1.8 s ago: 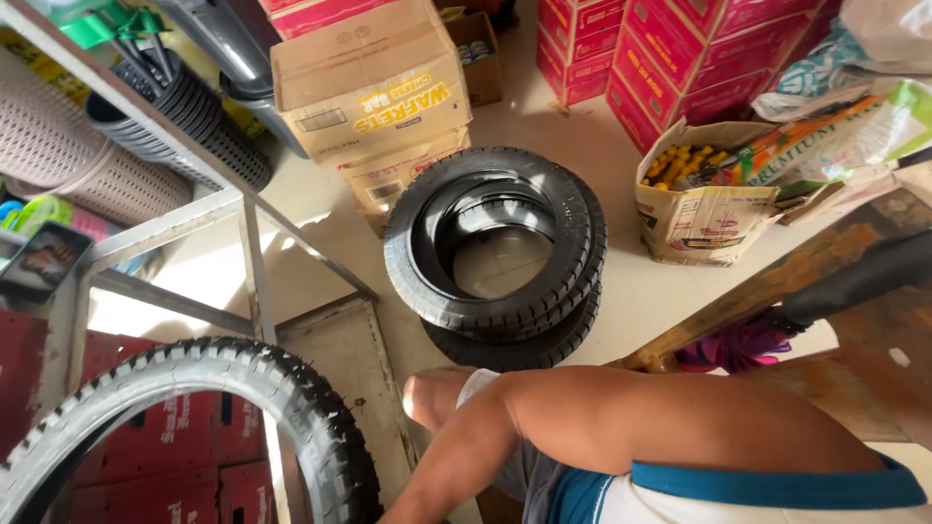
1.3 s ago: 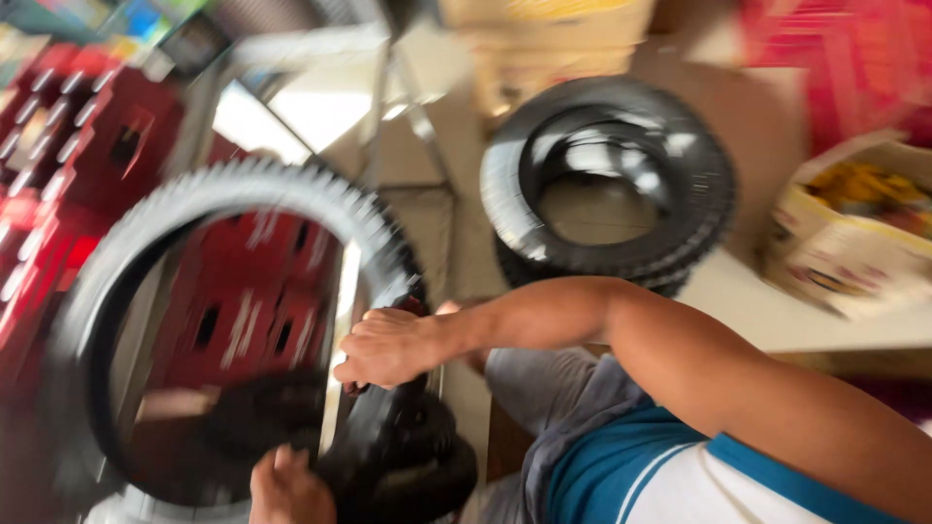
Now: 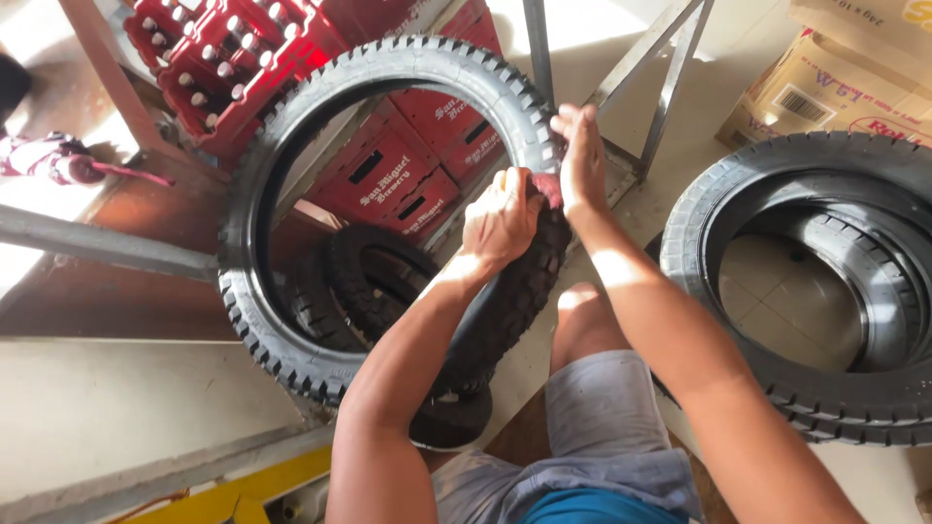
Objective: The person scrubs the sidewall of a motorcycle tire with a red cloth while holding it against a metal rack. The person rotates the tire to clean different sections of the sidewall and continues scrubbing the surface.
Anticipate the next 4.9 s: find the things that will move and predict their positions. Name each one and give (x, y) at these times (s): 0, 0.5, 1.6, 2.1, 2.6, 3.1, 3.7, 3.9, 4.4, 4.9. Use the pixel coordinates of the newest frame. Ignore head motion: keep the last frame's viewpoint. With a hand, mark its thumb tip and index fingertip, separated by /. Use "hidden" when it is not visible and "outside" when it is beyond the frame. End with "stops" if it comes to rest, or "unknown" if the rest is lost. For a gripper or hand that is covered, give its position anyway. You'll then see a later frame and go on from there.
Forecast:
black knobby motorcycle tire: (396, 226) (383, 200) (378, 213) (394, 227) (391, 244) (385, 242) (386, 243) (387, 244) (385, 235) (381, 233)
dark red cloth: (543, 188) (516, 71) hidden (249, 269) (362, 337) (534, 276) (533, 299) (550, 287) (529, 294) (347, 398)
left hand: (544, 199)/(527, 178) (513, 79)/(495, 77) (225, 194)/(213, 201) (249, 281)/(240, 285) (355, 347)/(343, 353) (537, 286)/(522, 261) (543, 306)/(519, 289) (563, 286)/(551, 280) (529, 307)/(520, 284) (357, 400)/(340, 387)
right hand: (594, 114)/(561, 108) (556, 114)/(548, 109) (519, 138)/(525, 134) (529, 148)/(535, 149) (531, 153)/(535, 157) (535, 151)/(536, 154) (536, 148)/(547, 160) (540, 148)/(550, 159) (539, 151)/(539, 156) (538, 163)/(532, 164)

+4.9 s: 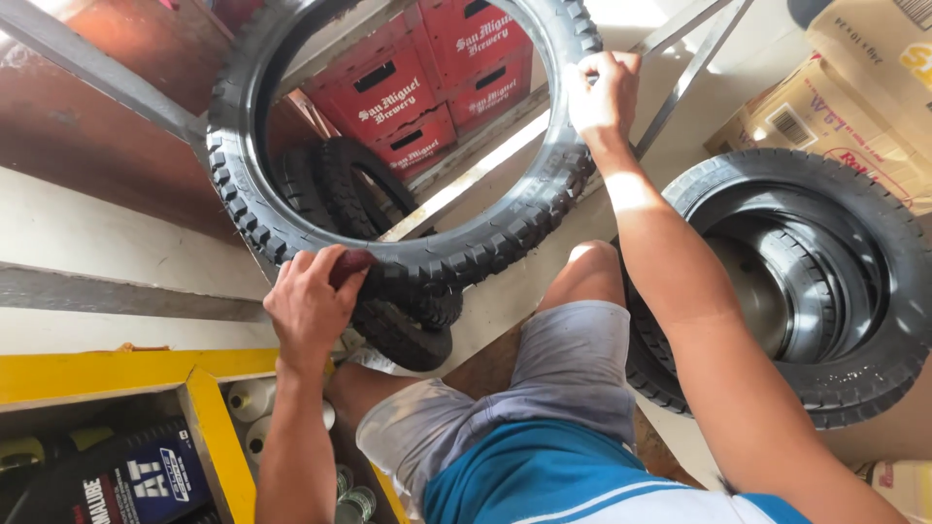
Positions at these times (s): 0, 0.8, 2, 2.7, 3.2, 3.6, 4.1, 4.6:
black knobby motorcycle tire: (408, 116) (398, 120) (372, 122) (362, 115) (362, 122) (361, 128) (373, 129) (370, 131)
dark red cloth: (351, 265) (448, 261) (451, 253) (548, 58) (381, 230) (535, 133) (383, 248) (517, 141)
left hand: (362, 270)/(346, 253) (443, 274)/(434, 255) (420, 267)/(409, 232) (376, 215)/(360, 200) (370, 220)/(358, 205) (362, 214)/(359, 210) stops
right hand: (586, 79)/(581, 79) (584, 81)/(577, 78) (438, 279)/(443, 241) (560, 60)/(570, 41) (375, 258)/(379, 232) (548, 135)/(558, 131) (413, 227)/(428, 221) (491, 163)/(502, 161)

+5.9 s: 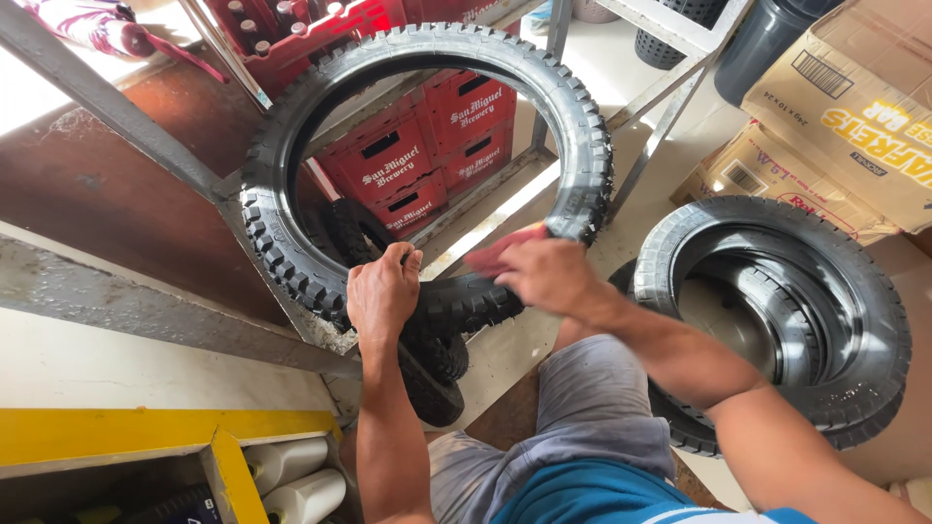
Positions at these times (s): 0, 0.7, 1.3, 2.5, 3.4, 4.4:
dark red cloth: (499, 253) (551, 206) (572, 159) (469, 281) (575, 158) (582, 157)
right hand: (496, 281)/(504, 263) (571, 206)/(583, 204) (582, 163)/(590, 148) (475, 295)/(476, 273) (584, 167)/(595, 167) (590, 164)/(602, 159)

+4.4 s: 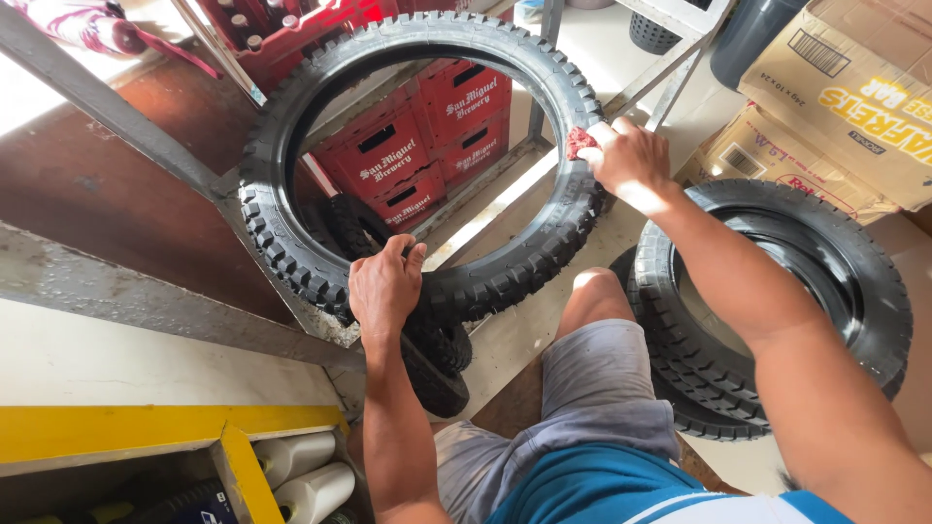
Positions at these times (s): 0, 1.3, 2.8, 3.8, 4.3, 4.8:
black knobby motorcycle tire: (422, 169) (424, 169) (406, 138) (405, 116) (427, 141) (444, 157)
dark red cloth: (580, 143) (579, 148) (533, 33) (261, 119) (355, 256) (547, 234)
left hand: (421, 248)/(412, 247) (419, 246)/(412, 247) (360, 227)/(360, 226) (349, 217)/(357, 218) (354, 249)/(334, 234) (429, 244)/(411, 241)
right hand: (587, 150)/(600, 144) (587, 162)/(596, 154) (540, 34)/(548, 17) (266, 132)/(257, 132) (376, 278)/(372, 266) (556, 249)/(555, 243)

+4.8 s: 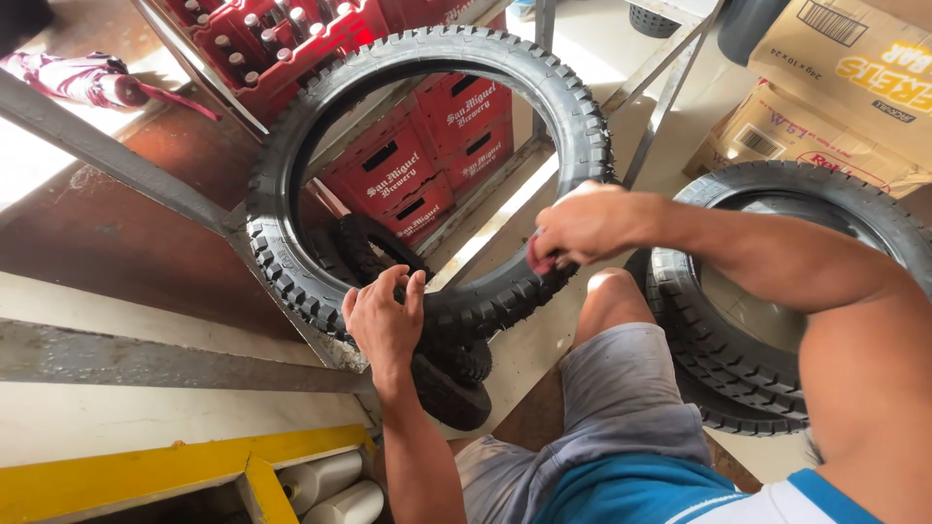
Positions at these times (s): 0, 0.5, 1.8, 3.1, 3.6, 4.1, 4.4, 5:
dark red cloth: (540, 255) (508, 207) (479, 277) (444, 315) (574, 154) (477, 305) (500, 282) (512, 273)
left hand: (422, 275)/(406, 272) (431, 279)/(417, 281) (422, 280)/(411, 293) (420, 280)/(410, 292) (426, 281)/(414, 295) (422, 280)/(411, 294) (423, 282)/(414, 294) (409, 284)/(404, 292)
right hand: (550, 269)/(550, 263) (516, 220)/(515, 204) (488, 291)/(482, 273) (452, 338)/(446, 323) (581, 167)/(592, 150) (482, 321)/(481, 306) (510, 296)/(507, 279) (519, 288)/(519, 266)

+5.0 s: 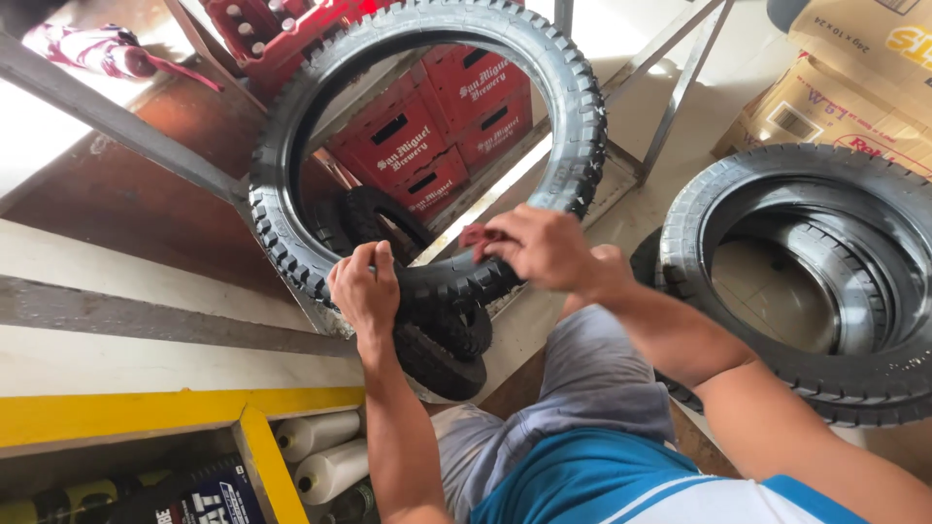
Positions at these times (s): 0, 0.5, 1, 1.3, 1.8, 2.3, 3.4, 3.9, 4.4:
dark red cloth: (478, 239) (392, 274) (502, 252) (534, 228) (458, 253) (360, 254) (347, 245) (518, 248) (393, 260)
left hand: (384, 246)/(381, 253) (405, 284)/(400, 256) (498, 269)/(492, 240) (537, 251)/(527, 219) (460, 272)/(443, 264) (368, 268)/(352, 264) (356, 256)/(338, 260) (522, 268)/(508, 253) (397, 272)/(379, 280)
right hand: (483, 254)/(486, 232) (483, 253)/(463, 222) (518, 133)/(536, 111) (521, 131)/(536, 114) (524, 129)/(537, 115) (525, 128)/(538, 116) (535, 124)/(544, 118) (528, 123)/(541, 121) (523, 129)/(535, 126)

